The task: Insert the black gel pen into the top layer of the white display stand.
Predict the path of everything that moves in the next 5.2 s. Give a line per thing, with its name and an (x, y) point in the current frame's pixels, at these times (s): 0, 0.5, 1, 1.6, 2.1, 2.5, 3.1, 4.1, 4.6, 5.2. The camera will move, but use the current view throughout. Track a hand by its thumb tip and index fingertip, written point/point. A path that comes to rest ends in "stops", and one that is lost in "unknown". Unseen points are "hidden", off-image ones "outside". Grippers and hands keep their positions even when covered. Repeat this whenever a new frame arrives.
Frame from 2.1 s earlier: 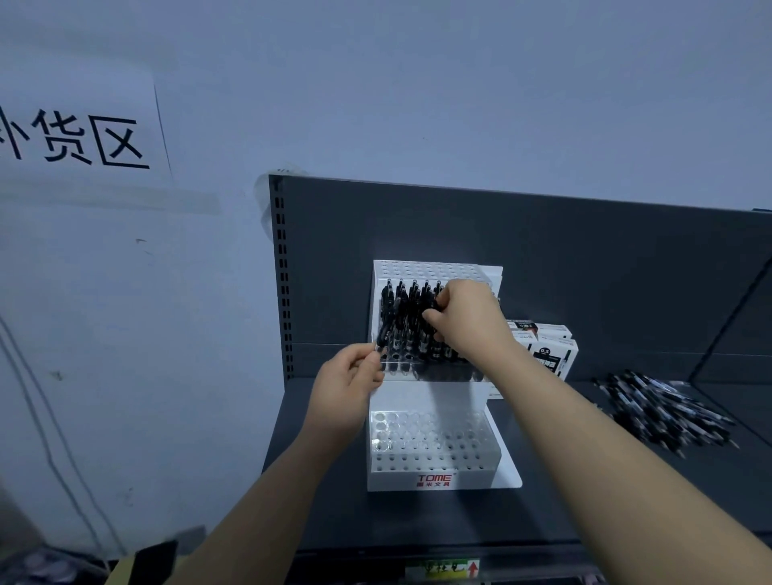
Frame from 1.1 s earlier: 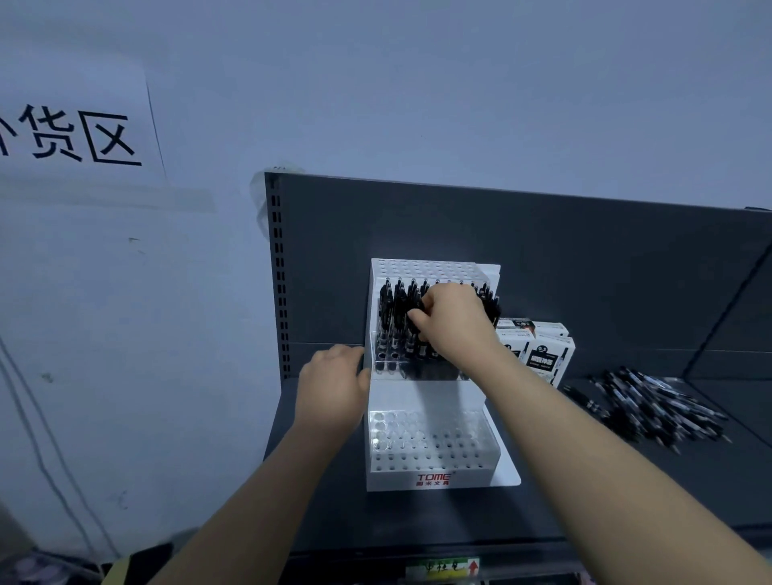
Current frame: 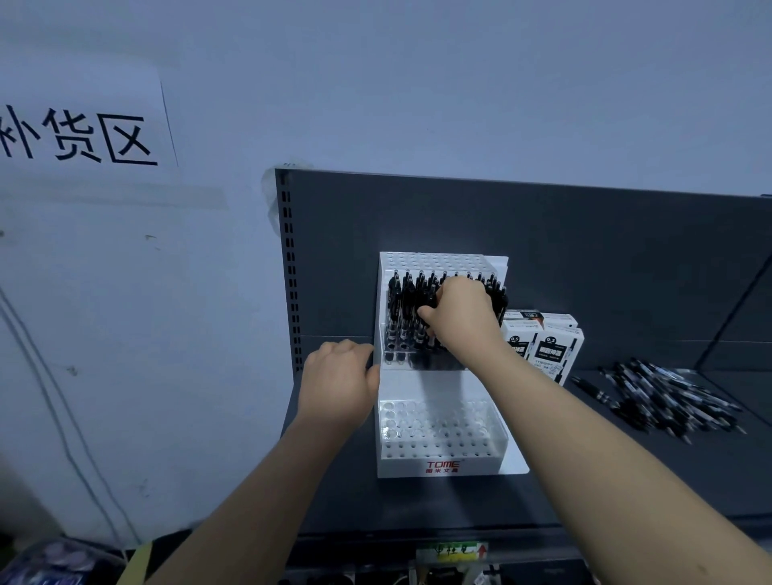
black gel pen: (596, 393) (596, 393) (596, 393) (614, 432) (611, 398) (589, 343) (440, 350) (436, 438) (385, 393) (339, 316)
black gel pen: hidden hidden hidden (615, 438) (610, 398) (606, 341) (520, 516) (510, 527) (518, 375) (416, 308)
left hand: (373, 356)/(366, 348) (420, 365)/(415, 344) (596, 412)/(586, 409) (605, 403)/(606, 391) (605, 411)/(606, 415) (592, 366)/(608, 378) (448, 368)/(458, 380) (450, 462)/(455, 469) (397, 414)/(404, 414) (339, 336)/(349, 337)
right hand: (428, 308)/(441, 319) (491, 333)/(495, 328) (660, 411)/(672, 418) (676, 412)/(666, 408) (676, 399)/(657, 393) (607, 348)/(612, 344) (453, 354)/(448, 353) (512, 511)/(498, 505) (492, 371)/(491, 369) (419, 296)/(427, 306)

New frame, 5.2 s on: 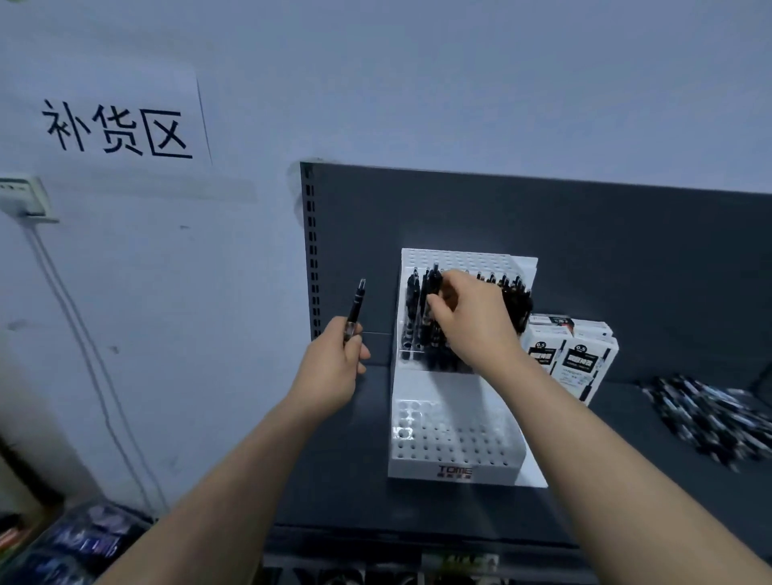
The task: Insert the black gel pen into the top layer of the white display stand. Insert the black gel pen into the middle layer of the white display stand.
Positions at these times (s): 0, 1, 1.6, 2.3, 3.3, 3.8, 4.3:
black gel pen: (355, 311) (405, 317) (412, 303) (411, 310) (409, 324) hidden hidden
left hand: (353, 331)/(363, 333) (406, 328)/(411, 334) (383, 342)/(374, 318) (379, 342)/(371, 321) (372, 345)/(365, 327) (401, 357)/(394, 330) (603, 424)/(581, 394)
right hand: (435, 294)/(444, 305) (420, 289)/(421, 297) (416, 283)/(419, 292) (406, 285)/(439, 302) (407, 306)/(421, 324) (462, 340)/(475, 335) (652, 431)/(656, 414)

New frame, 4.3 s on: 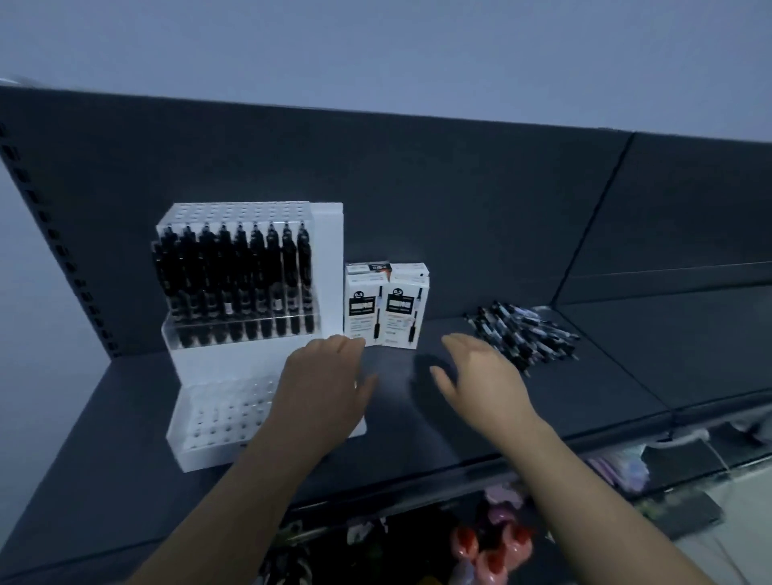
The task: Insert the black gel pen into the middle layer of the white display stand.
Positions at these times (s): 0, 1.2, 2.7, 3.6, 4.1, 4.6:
bunch of clear gel pens: hidden (492, 355) (313, 351) (230, 367) (229, 365) (250, 361)
clear gel pen with black grip: hidden hidden (372, 345) (346, 330) (313, 362) (302, 361)
left hand: (380, 367)/(367, 340) (499, 335)/(479, 332) (335, 359)/(330, 360) (251, 371)/(243, 385) (244, 382)/(228, 397) (276, 385)/(260, 385)
right hand: (434, 362)/(442, 344) (532, 343)/(521, 335) (378, 309)/(389, 313) (345, 335)/(345, 337) (318, 352)/(323, 361) (306, 352)/(307, 359)

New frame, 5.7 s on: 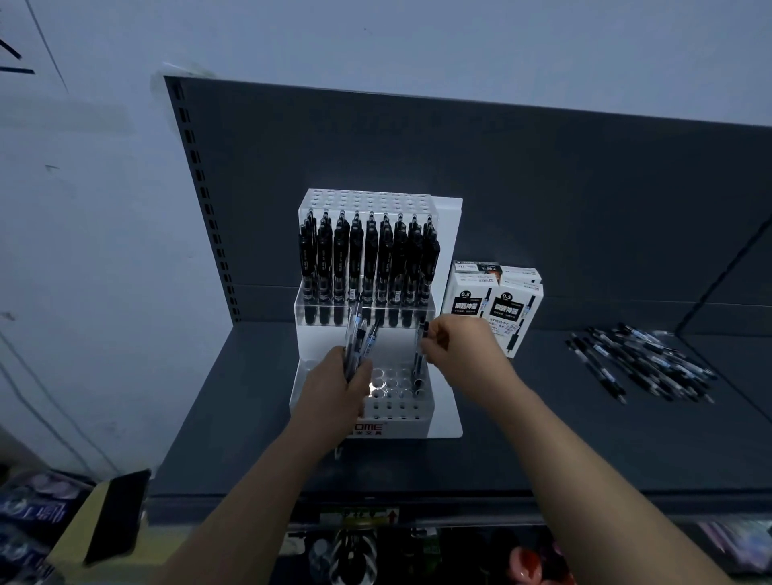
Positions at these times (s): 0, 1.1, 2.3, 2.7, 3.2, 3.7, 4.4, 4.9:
bunch of clear gel pens: (357, 347) (387, 360) (366, 361) (370, 370) (371, 355) (351, 355) (357, 355) (378, 361)
clear gel pen with black grip: hidden hidden (392, 362) (426, 373) (456, 378) (428, 363) (423, 380) (418, 385)
clear gel pen with black grip: hidden hidden hidden hidden hidden hidden (368, 358) (392, 361)
left hand: (366, 358)/(358, 376) (399, 375)/(402, 383) (380, 370)/(385, 380) (386, 382)/(390, 392) (385, 366)/(384, 382) (353, 369)/(357, 387) (360, 367)/(369, 379) (396, 371)/(400, 401)
right hand: (425, 337)/(435, 350) (433, 354)/(438, 361) (435, 339)/(447, 350) (464, 351)/(463, 349) (452, 383)/(452, 390) (432, 351)/(435, 365) (427, 365)/(447, 388) (409, 356)/(412, 369)

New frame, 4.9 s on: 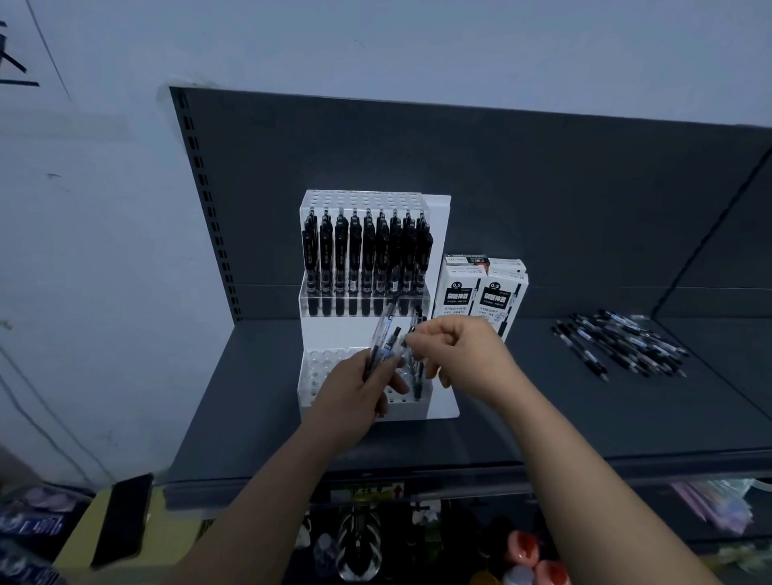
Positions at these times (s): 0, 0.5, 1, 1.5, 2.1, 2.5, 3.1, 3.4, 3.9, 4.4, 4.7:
bunch of clear gel pens: (381, 343) (344, 327) (333, 321) (372, 318) hidden hidden hidden hidden hidden hidden hidden
clear gel pen with black grip: (393, 343) (408, 307) (401, 337) (397, 345) hidden hidden hidden hidden hidden hidden hidden
clear gel pen with black grip: hidden hidden hidden (375, 310) (402, 321) (402, 340) (402, 348) hidden hidden hidden hidden
clear gel pen with black grip: hidden hidden hidden hidden (356, 317) (361, 319) (367, 318) (392, 313) (410, 329) (407, 348) (409, 351)
left hand: (398, 350)/(402, 378) (349, 339)/(341, 370) (337, 334)/(332, 357) (367, 334)/(380, 345) (335, 335)/(355, 344) (345, 343)/(356, 350) (363, 346)/(363, 347) (370, 344)/(373, 337) (364, 365)/(352, 351) (361, 362)/(349, 344) (375, 364)/(363, 337)
right hand: (409, 337)/(412, 348) (421, 275)/(417, 278) (416, 305)/(402, 305) (381, 299)/(386, 307) (411, 280)/(403, 283) (407, 309)/(403, 315) (399, 295)/(395, 302) (403, 293)/(395, 293) (424, 299)/(411, 301) (416, 319)/(405, 322) (443, 291)/(440, 270)

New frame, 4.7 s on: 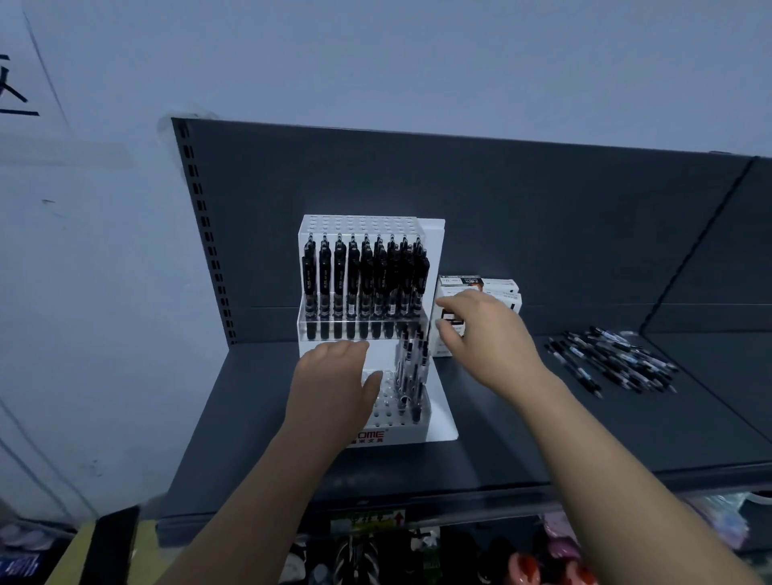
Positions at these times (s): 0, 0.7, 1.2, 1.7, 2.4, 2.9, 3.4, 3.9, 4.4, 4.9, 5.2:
bunch of clear gel pens: hidden hidden (577, 365) (585, 359) (574, 358) (563, 360) (511, 365) (502, 364) (370, 338) (336, 350) (343, 350)
clear gel pen with black grip: hidden hidden hidden hidden hidden (574, 355) (554, 356) (545, 424) (468, 327) (410, 355) (408, 362)
left hand: (373, 388)/(361, 361) (577, 360)/(559, 347) (592, 360)/(566, 360) (606, 362)/(555, 347) (573, 377)/(566, 375) (574, 365)/(576, 367) (529, 376)/(527, 389) (511, 384)/(506, 382) (381, 355)/(377, 372) (341, 370)/(341, 371) (347, 363)/(351, 374)
right hand: (440, 315)/(435, 294) (632, 353)/(629, 351) (622, 360)/(622, 362) (626, 358)/(616, 350) (620, 356)/(606, 348) (580, 345)/(575, 354) (573, 340)/(576, 343) (524, 409)/(516, 408) (482, 299)/(477, 307) (411, 331)/(410, 330) (411, 342)/(413, 337)

